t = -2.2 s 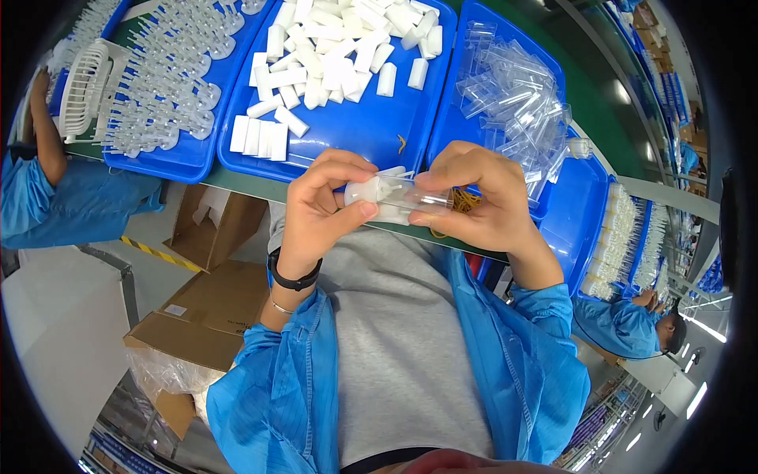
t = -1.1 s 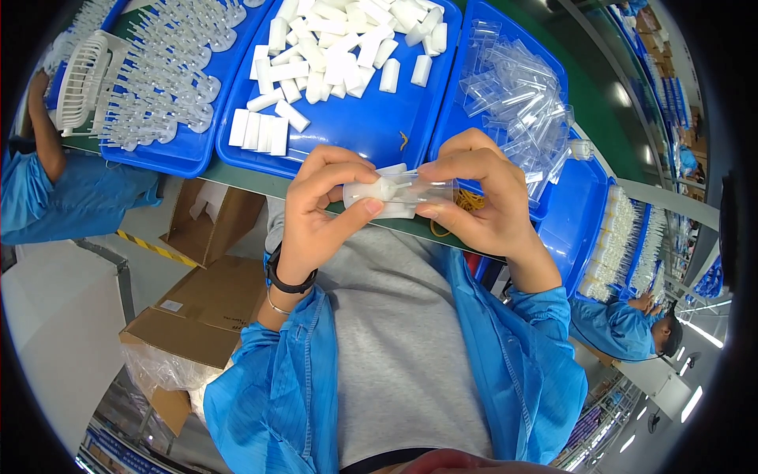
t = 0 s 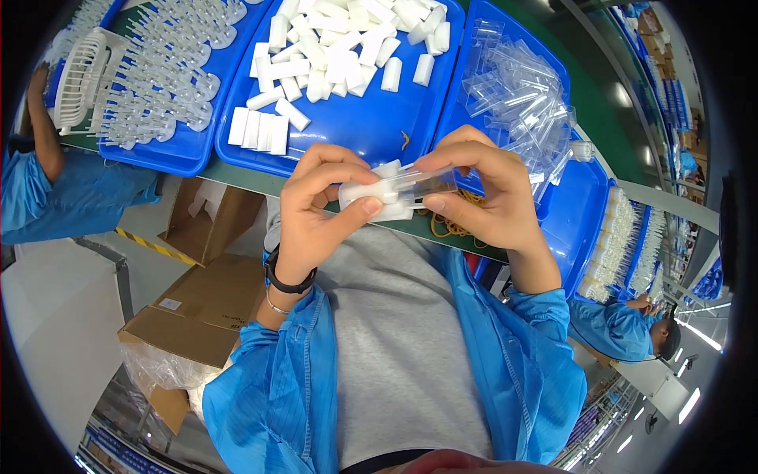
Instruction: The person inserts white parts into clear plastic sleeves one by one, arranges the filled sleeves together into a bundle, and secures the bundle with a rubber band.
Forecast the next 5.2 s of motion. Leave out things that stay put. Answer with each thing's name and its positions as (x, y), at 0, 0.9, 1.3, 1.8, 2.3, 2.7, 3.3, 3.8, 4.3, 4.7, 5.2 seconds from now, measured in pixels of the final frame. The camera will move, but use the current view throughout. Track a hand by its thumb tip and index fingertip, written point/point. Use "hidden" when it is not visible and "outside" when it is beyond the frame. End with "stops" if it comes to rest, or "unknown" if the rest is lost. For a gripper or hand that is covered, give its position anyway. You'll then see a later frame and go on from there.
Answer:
bundle of white parts on a pronged holder: (374, 194) (376, 181) (372, 184) (389, 172) (396, 177) (394, 175) (394, 186) (390, 182) (395, 182) (390, 180) (393, 186)
clear plastic sleeve: (417, 184) (396, 170) (377, 177) (394, 176) (401, 187) (399, 184) hidden hidden hidden hidden hidden
clear plastic sleeve: hidden hidden hidden hidden hidden hidden hidden hidden (477, 164) (460, 162) (438, 176)
left hand: (379, 202)/(374, 174) (354, 199)/(347, 149) (351, 201)/(343, 155) (365, 197)/(359, 152) (368, 199)/(367, 164) (371, 202)/(364, 174) (373, 196)/(385, 159) (365, 189)/(378, 159) (379, 200)/(380, 165) (376, 199)/(374, 163) (390, 207)/(384, 166)
right hand: (429, 207)/(424, 170) (430, 179)/(409, 148) (413, 179)/(383, 149) (423, 191)/(410, 153) (435, 185)/(432, 164) (422, 174)/(420, 152) (492, 96)/(486, 70) (485, 95)/(483, 77) (488, 168)/(482, 152) (469, 182)/(462, 145) (439, 197)/(437, 157)

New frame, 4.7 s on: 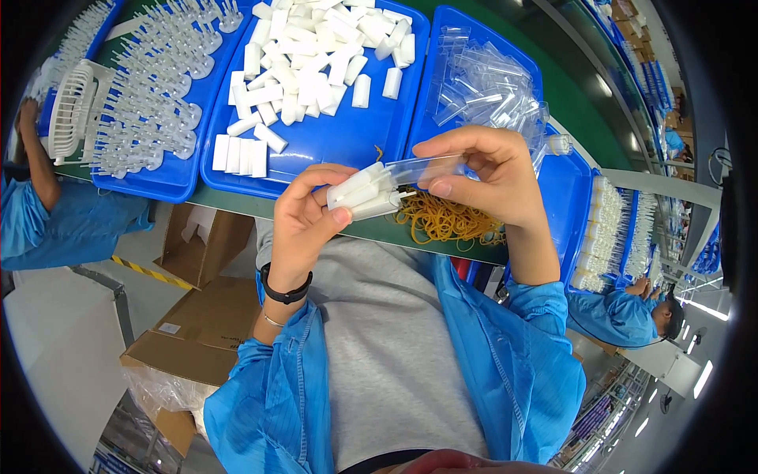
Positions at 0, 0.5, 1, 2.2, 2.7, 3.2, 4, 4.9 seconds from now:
bundle of white parts on a pronged holder: (362, 193) (366, 198) (363, 198) (359, 205) (356, 209) (358, 204) (352, 191) (361, 204)
clear plastic sleeve: (424, 169) (405, 184) (403, 191) (398, 197) (395, 196) (396, 190) (385, 183) (365, 200)
left hand: (351, 212)/(346, 178) (365, 218)/(356, 180) (364, 213)/(353, 188) (360, 212)/(357, 189) (359, 212)/(354, 193) (351, 223)/(343, 179) (315, 205)/(331, 158) (346, 214)/(349, 176)
right hand: (434, 187)/(424, 152) (408, 204)/(402, 167) (406, 220)/(401, 171) (397, 220)/(395, 175) (398, 220)/(390, 181) (395, 210)/(391, 174) (410, 194)/(402, 159) (395, 207)/(379, 181)

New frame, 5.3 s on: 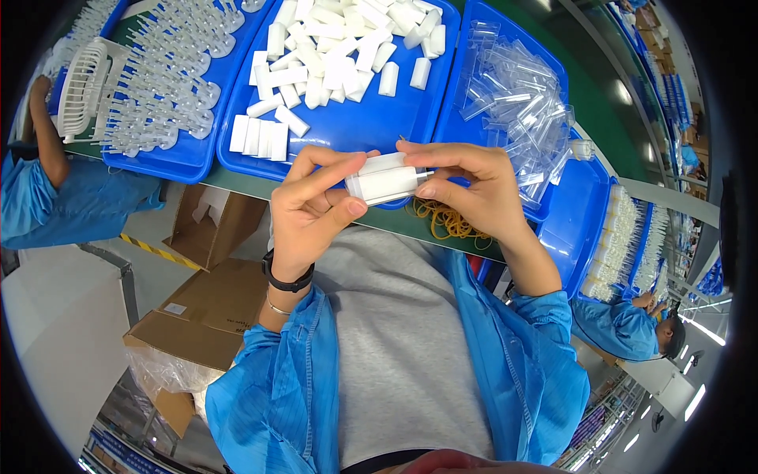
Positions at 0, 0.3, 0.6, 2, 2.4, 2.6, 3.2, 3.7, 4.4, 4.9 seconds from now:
bundle of white parts on a pronged holder: (383, 180) (381, 185) (393, 193) (390, 185) (397, 188) (395, 187) (391, 185) (383, 187) (382, 190) (379, 193)
clear plastic sleeve: (388, 182) (385, 190) (395, 198) hidden hidden hidden hidden hidden hidden hidden
clear plastic sleeve: hidden hidden hidden (458, 165) (443, 170) (436, 170) (444, 176) (432, 186) (430, 189) (423, 188)
left hand: (366, 203)/(365, 158) (364, 207)/(365, 158) (374, 208)/(384, 165) (377, 209)/(377, 168) (383, 213)/(383, 176) (381, 213)/(379, 176) (377, 209)/(376, 173) (393, 205)/(383, 174) (389, 203)/(384, 179) (387, 208)/(382, 184)
right hand: (422, 188)/(411, 158) (420, 201)/(409, 173) (425, 213)/(415, 178) (463, 176)/(467, 150) (434, 189)/(444, 155) (431, 192)/(441, 159) (448, 192)/(453, 161) (437, 207)/(448, 178) (437, 209)/(446, 180) (439, 207)/(440, 181)

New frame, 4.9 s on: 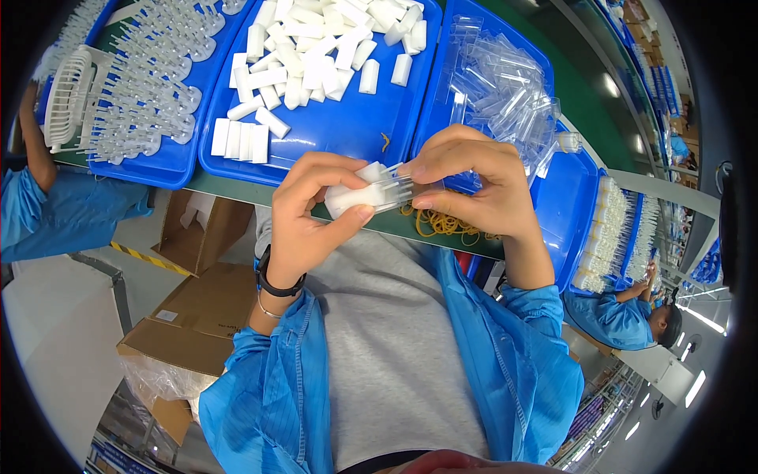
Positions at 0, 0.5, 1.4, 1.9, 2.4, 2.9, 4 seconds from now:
bundle of white parts on a pronged holder: (360, 192) (360, 176) (364, 188) (373, 222) (375, 221) (378, 199) (363, 193)
clear plastic sleeve: (404, 185) (398, 169) (390, 179) (376, 209) (378, 208) (381, 197) hidden
left hand: (369, 207)/(362, 183) (356, 208)/(342, 163) (339, 197)/(342, 149) (344, 222)/(365, 182) (348, 218)/(363, 179) (373, 215)/(377, 173) (363, 213)/(363, 168)
right hand: (421, 204)/(421, 178) (421, 188)/(427, 155) (427, 182)/(418, 164) (407, 217)/(399, 206) (414, 215)/(406, 205) (423, 228)/(406, 198) (470, 143)/(469, 125)

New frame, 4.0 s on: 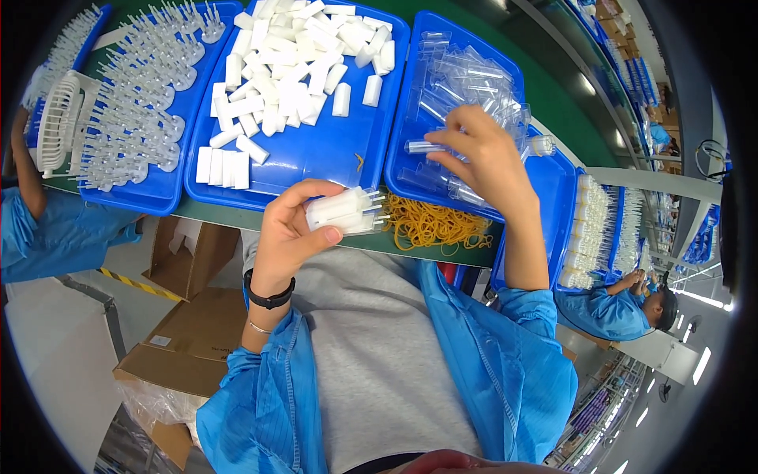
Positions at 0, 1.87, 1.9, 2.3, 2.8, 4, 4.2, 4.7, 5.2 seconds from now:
clear plastic sleeve: (431, 147) (376, 197) (378, 197) (380, 201) (374, 197) (371, 203) stops
left hand: (341, 232)/(339, 189) (336, 219)/(331, 189) (334, 218)/(330, 189) (331, 215)/(332, 187) (340, 222)/(335, 190) (341, 221)/(339, 197) (341, 223)/(339, 200) (342, 220)/(334, 196) (344, 227)/(338, 203)
right hand: (441, 157)/(439, 139) (381, 214)/(389, 181) (384, 214)/(389, 182) (398, 226)/(388, 198) (393, 218)/(389, 200) (392, 217)/(388, 202) (392, 218)/(390, 204) (392, 212)/(385, 190) (397, 211)/(385, 189)

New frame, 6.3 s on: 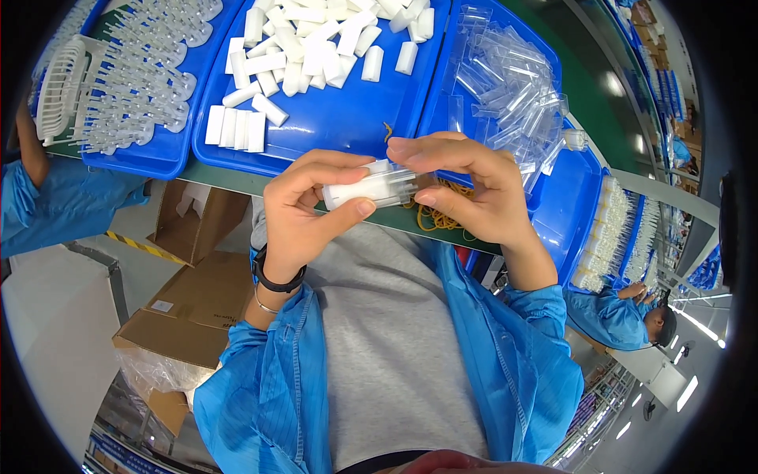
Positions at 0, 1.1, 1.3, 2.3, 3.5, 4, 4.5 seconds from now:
bundle of white parts on a pronged holder: (360, 188) (363, 174) (360, 174) (367, 181) (358, 189) (358, 190) (358, 174)
clear plastic sleeve: (392, 185) (379, 166) (377, 169) (381, 178) hidden hidden hidden
left hand: (370, 205)/(364, 173) (319, 191)/(334, 138) (322, 191)/(331, 140) (330, 194)/(348, 144) (320, 193)/(354, 156) (325, 203)/(337, 161) (338, 189)/(337, 155)
right hand: (421, 199)/(414, 164) (381, 209)/(396, 116) (393, 202)/(392, 134) (420, 191)/(413, 160) (429, 181)/(424, 125) (472, 102)/(482, 89) (469, 140)/(481, 103)

